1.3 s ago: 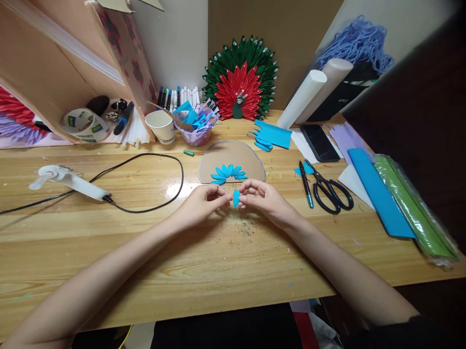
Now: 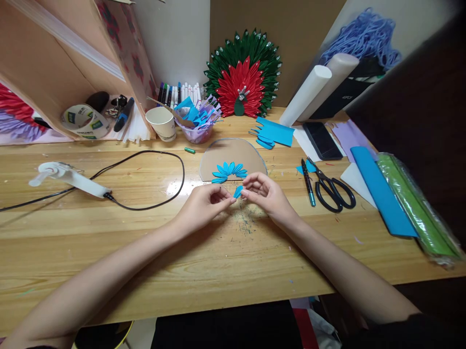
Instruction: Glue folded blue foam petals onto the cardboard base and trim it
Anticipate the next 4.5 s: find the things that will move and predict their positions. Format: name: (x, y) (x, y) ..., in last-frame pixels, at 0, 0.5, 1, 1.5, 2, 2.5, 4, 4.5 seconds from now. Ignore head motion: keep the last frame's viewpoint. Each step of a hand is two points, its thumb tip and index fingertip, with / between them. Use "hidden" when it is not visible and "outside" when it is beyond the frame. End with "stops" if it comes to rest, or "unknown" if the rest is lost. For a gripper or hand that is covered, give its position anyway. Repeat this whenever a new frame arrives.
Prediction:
folded blue foam petal: (238, 192) (250, 179) (245, 177) stops
left hand: (236, 200)/(232, 203) (224, 185)/(221, 190) (219, 187)/(221, 176) (219, 189)/(223, 177) (225, 196)/(233, 184) (225, 196)/(233, 185) (217, 185)/(212, 167) (217, 185)/(214, 167)
right hand: (242, 192)/(244, 185) (255, 177)/(259, 175) (249, 176)/(249, 176) (244, 179)/(244, 178) (245, 182)/(244, 180) (245, 180)/(243, 178) (244, 177)/(242, 180) (252, 178)/(250, 174)

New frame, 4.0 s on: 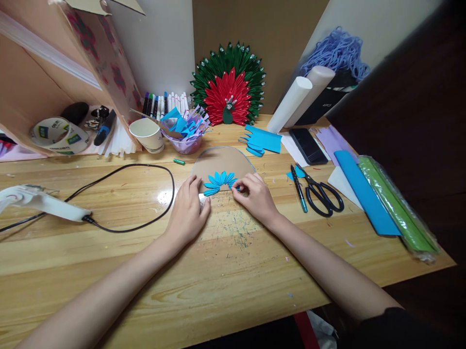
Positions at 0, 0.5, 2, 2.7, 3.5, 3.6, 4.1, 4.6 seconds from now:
left hand: (209, 198)/(204, 179) (209, 198)/(205, 180) (208, 198)/(205, 181) (208, 198)/(204, 180) (205, 197)/(200, 178) (204, 197)/(199, 177) (187, 178)/(186, 169) (187, 178)/(191, 171)
right hand: (237, 188)/(235, 191) (245, 189)/(242, 185) (236, 187)/(236, 190) (235, 188)/(235, 190) (259, 171)/(256, 168) (258, 173)/(257, 168) (258, 172)/(261, 167) (241, 184)/(241, 184)

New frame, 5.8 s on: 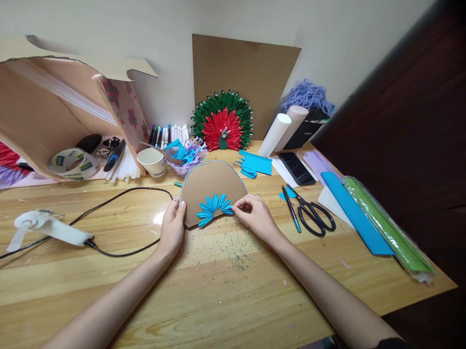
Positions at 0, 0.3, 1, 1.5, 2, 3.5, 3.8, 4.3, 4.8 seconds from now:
semicircular cardboard base: (213, 192) (213, 191) (213, 191) (213, 191) (255, 159) (219, 196) (223, 187) (225, 185) (227, 207)
black and teal pen: (291, 209) (291, 209) (291, 209) (291, 209) (291, 209) (291, 209) (291, 209) (291, 209) (291, 188)
left hand: (187, 201)/(191, 194) (187, 201)/(191, 193) (186, 201)/(191, 193) (186, 201)/(191, 195) (183, 202)/(190, 197) (193, 201)/(195, 198) (181, 193)/(209, 196) (208, 196)/(207, 190) (207, 209)/(205, 205)
right hand: (234, 207)/(234, 210) (235, 206)/(234, 207) (235, 206)/(236, 208) (239, 203)/(234, 192) (282, 173)/(274, 173) (254, 196)/(251, 199) (262, 190)/(257, 195) (304, 196)/(299, 196) (294, 198)/(290, 191)

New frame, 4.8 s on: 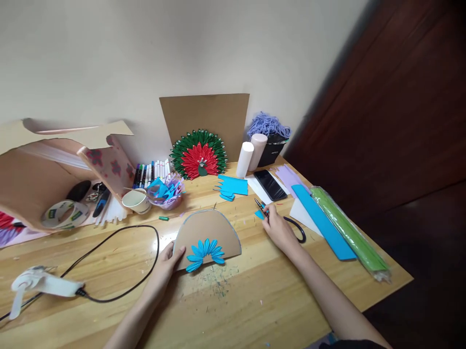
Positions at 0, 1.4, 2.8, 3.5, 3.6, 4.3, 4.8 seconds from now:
black and teal pen: (262, 209) (227, 202) (238, 210) (244, 220) (244, 221) (247, 238) (254, 232)
left hand: (186, 244)/(187, 237) (182, 245)/(180, 230) stops
right hand: (265, 219)/(262, 212) (219, 210)/(216, 211) (232, 218)/(229, 219) (239, 229)/(236, 230) (239, 231)/(237, 232) (243, 249)/(241, 250) (251, 223)/(245, 218)

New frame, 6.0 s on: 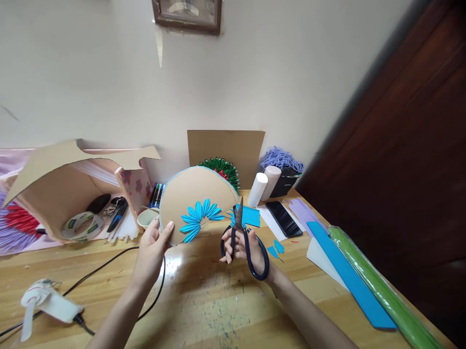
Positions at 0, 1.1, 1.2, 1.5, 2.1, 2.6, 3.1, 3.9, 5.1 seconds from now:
semicircular cardboard base: (198, 200) (191, 204) (189, 204) (189, 208) (186, 212) (185, 216) (185, 218) (185, 226) (174, 241)
black scissors: (241, 238) (236, 241) (234, 241) (233, 244) (231, 245) (230, 247) (230, 248) (228, 249) (229, 254)
left hand: (176, 221)/(176, 209) (169, 221)/(170, 209) (166, 221)/(167, 209) (165, 225)/(167, 211) (161, 228)/(163, 211) (160, 225)/(162, 210) (158, 223)/(161, 209) (158, 227)/(162, 212) (148, 225)/(153, 213)
right hand: (252, 227)/(226, 239) (237, 237)/(230, 248) (237, 239)/(228, 250) (236, 239)/(226, 252) (233, 243)/(224, 255) (236, 239)/(222, 255) (232, 241)/(222, 257) (225, 245)/(224, 259) (224, 252)/(227, 265)

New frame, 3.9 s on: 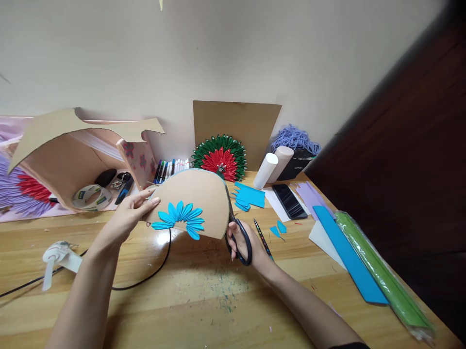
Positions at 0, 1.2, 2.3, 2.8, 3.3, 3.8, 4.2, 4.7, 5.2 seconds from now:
semicircular cardboard base: (190, 202) (179, 215) (213, 190) (197, 219) (195, 216) (186, 219) (187, 208) (218, 185) (217, 186)
black scissors: (234, 225) (234, 230) (260, 203) (244, 224) (241, 226) (235, 226) (242, 216) (266, 200) (264, 203)
left hand: (163, 200)/(167, 187) (152, 199)/(157, 188) (180, 197)/(189, 196) (173, 195)/(178, 195) (171, 194)/(176, 194) (163, 194)/(168, 194) (160, 191)/(167, 191) (173, 192)/(192, 189) (187, 201)/(191, 191)
right hand: (230, 221)/(227, 235) (229, 228)/(231, 240) (244, 203)/(248, 203) (252, 219)/(233, 237) (248, 222)/(236, 237) (229, 230)/(232, 238) (246, 211)/(233, 223) (253, 197)/(254, 196) (250, 203)/(252, 199)

